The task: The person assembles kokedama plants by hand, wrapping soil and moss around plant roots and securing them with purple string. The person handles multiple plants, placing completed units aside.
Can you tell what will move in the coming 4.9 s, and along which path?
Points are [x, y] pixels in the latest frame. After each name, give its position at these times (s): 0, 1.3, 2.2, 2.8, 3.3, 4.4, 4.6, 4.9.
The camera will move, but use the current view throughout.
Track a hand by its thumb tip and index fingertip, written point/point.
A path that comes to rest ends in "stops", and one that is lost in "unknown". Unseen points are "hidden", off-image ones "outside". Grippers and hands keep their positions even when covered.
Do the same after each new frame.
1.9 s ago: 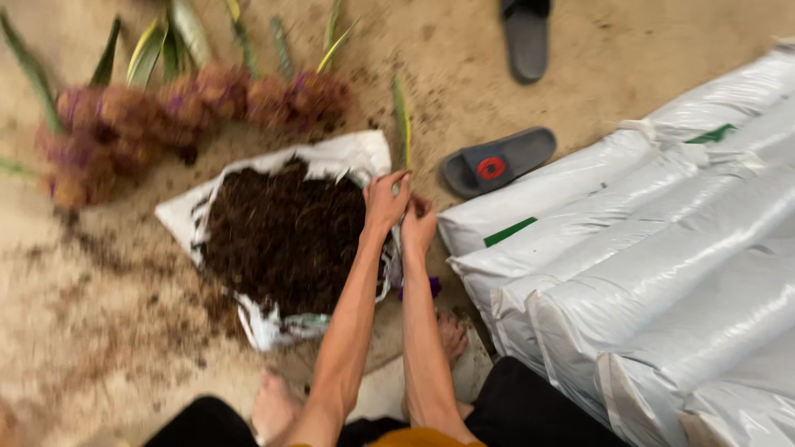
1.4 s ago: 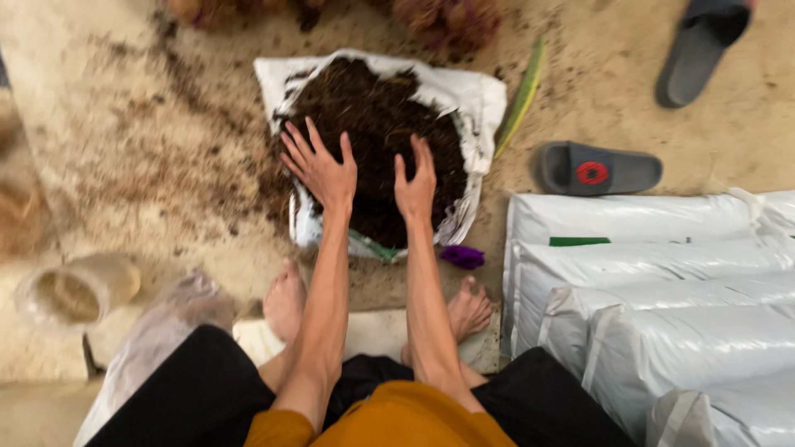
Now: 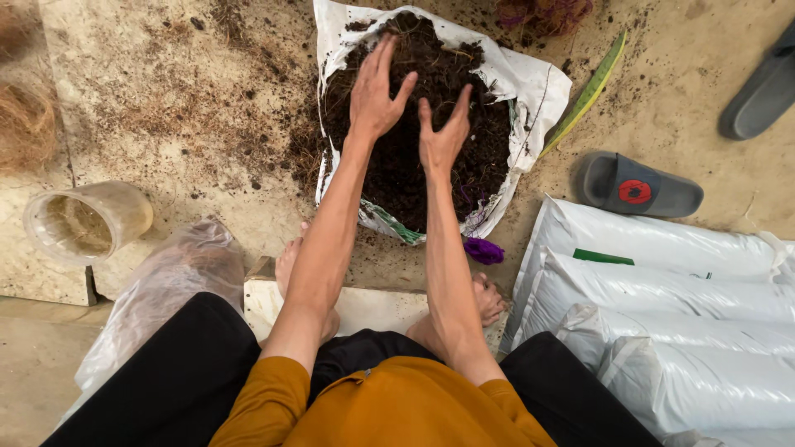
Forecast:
left hand: [414, 77]/[388, 37] [427, 104]/[432, 83] [420, 98]/[418, 111] [418, 91]/[427, 83] [436, 95]/[444, 96] [424, 106]/[433, 81] [422, 103]/[437, 83] [427, 89]/[424, 94]
right hand: [421, 101]/[469, 85] [438, 107]/[457, 93] [439, 91]/[428, 117] [479, 89]/[438, 93] [453, 84]/[448, 73] [471, 81]/[451, 81] [457, 76]/[454, 110] [454, 96]/[421, 133]

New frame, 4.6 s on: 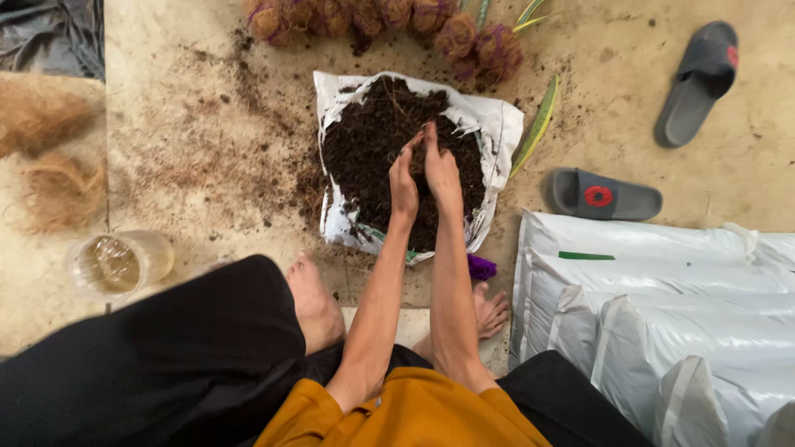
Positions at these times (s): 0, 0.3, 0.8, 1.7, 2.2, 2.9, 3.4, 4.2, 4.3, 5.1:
left hand: [406, 147]/[418, 133] [410, 137]/[409, 144] [415, 142]/[413, 148] [392, 141]/[410, 137] [434, 155]/[435, 133] [419, 147]/[424, 145] [416, 154]/[415, 149] [379, 142]/[404, 133] [382, 140]/[406, 132] [394, 143]/[430, 120]
right hand: [433, 127]/[435, 158] [431, 140]/[408, 175] [430, 144]/[423, 133] [413, 133]/[432, 140] [467, 123]/[436, 153] [439, 137]/[437, 139] [431, 144]/[427, 133] [453, 123]/[429, 143] [452, 120]/[437, 136] [416, 143]/[423, 159]

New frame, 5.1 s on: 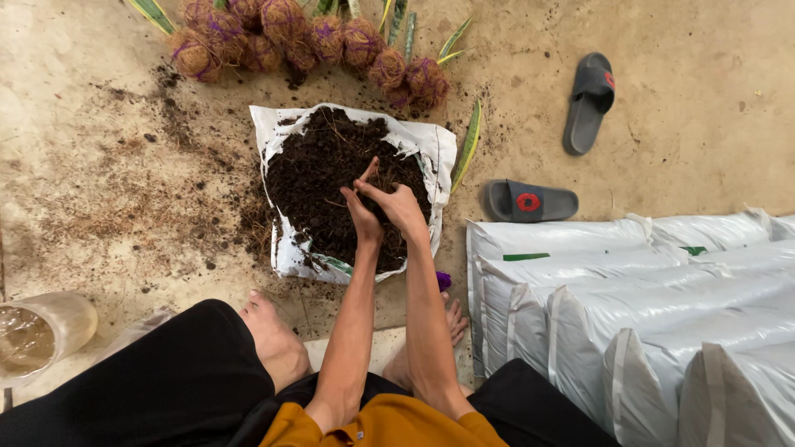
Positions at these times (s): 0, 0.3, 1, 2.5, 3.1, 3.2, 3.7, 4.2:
dark soil ball: [374, 199] [371, 199] [366, 184] [372, 208] [376, 227] [378, 216] [373, 223] [373, 221]
left hand: [345, 188]/[375, 167] [354, 187]/[369, 177] [351, 172]/[360, 173] [365, 199]/[371, 194] [389, 237]/[388, 213] [385, 235]/[382, 201] [377, 228]/[380, 215] [376, 223]/[378, 218]
right hand: [365, 188]/[373, 203] [366, 186]/[362, 198] [379, 167]/[371, 173] [395, 190]/[370, 190] [406, 192]/[391, 195] [397, 192]/[374, 194] [387, 189]/[360, 207] [384, 196]/[376, 186]

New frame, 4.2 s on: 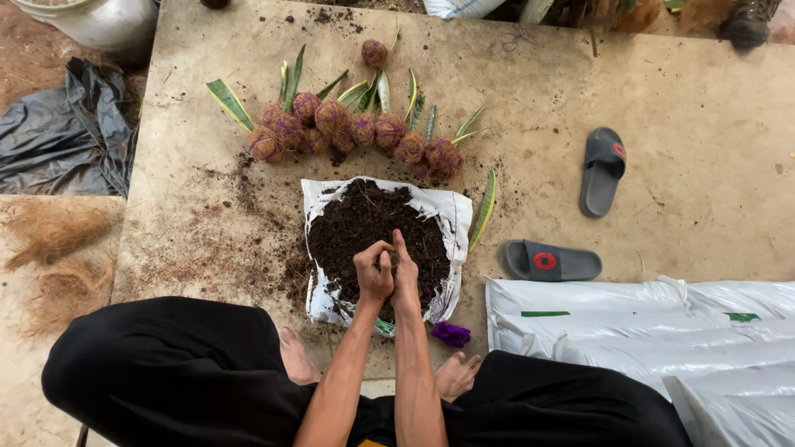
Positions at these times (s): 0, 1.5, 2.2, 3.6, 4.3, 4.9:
left hand: [388, 250]/[392, 253] [380, 255]/[397, 248] [384, 253]/[389, 243] [381, 264]/[398, 236] [384, 258]/[398, 237] [376, 265]/[381, 234]
right hand: [400, 239]/[396, 235] [409, 231]/[394, 248] [400, 240]/[386, 257] [409, 242]/[392, 266] [417, 234]/[402, 249] [407, 248]/[388, 266]

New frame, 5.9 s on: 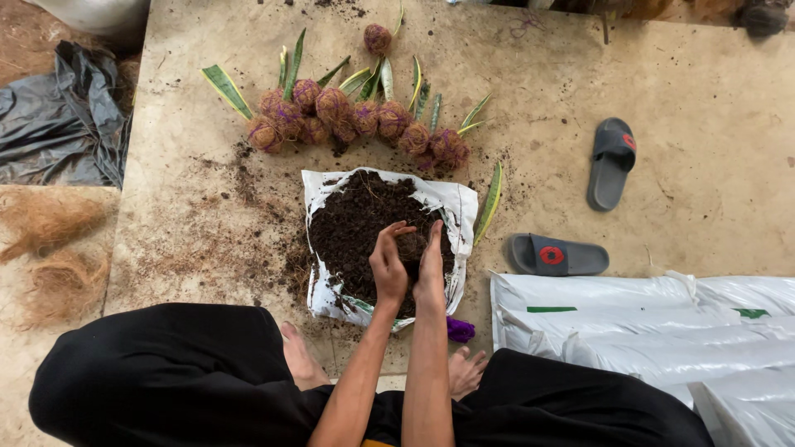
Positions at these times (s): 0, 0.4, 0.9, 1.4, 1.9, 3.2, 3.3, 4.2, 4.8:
dark soil ball: [411, 248] [415, 260] [403, 269] [409, 282] [395, 274] [392, 264] [393, 263] [402, 266] [401, 271]
left hand: [388, 234]/[404, 225] [401, 247]/[421, 244] [386, 242]/[407, 248] [400, 254]/[419, 262] [399, 258]/[402, 257] [398, 256]/[394, 241] [400, 252]/[398, 240] [386, 248]/[390, 244] [387, 257]/[405, 260]
right hand: [443, 223]/[430, 219] [435, 237]/[409, 247] [443, 234]/[400, 239] [435, 240]/[396, 252] [408, 247]/[391, 270] [409, 246]/[390, 265] [408, 245]/[392, 271] [417, 244]/[398, 257] [422, 251]/[407, 286]

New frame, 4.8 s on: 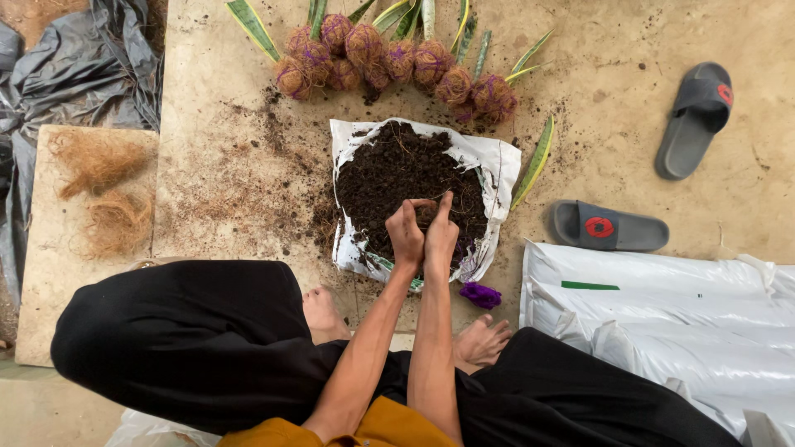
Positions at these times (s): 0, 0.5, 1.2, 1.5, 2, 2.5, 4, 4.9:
dark soil ball: [425, 217] [428, 221] [427, 219] [422, 216] [426, 210] [443, 220] stops
left hand: [407, 203]/[430, 205] [413, 201]/[429, 210] [414, 203]/[432, 199] [411, 206]/[425, 194] [403, 200]/[415, 193] [437, 206]/[447, 202] [435, 204]/[439, 194] [434, 202]/[439, 202]
right hand: [450, 195]/[431, 232] [447, 199]/[435, 235] [450, 195]/[421, 222] [434, 198]/[420, 219] [449, 196]/[426, 202] [474, 195]/[443, 206] [463, 193]/[436, 218] [460, 197]/[441, 226]

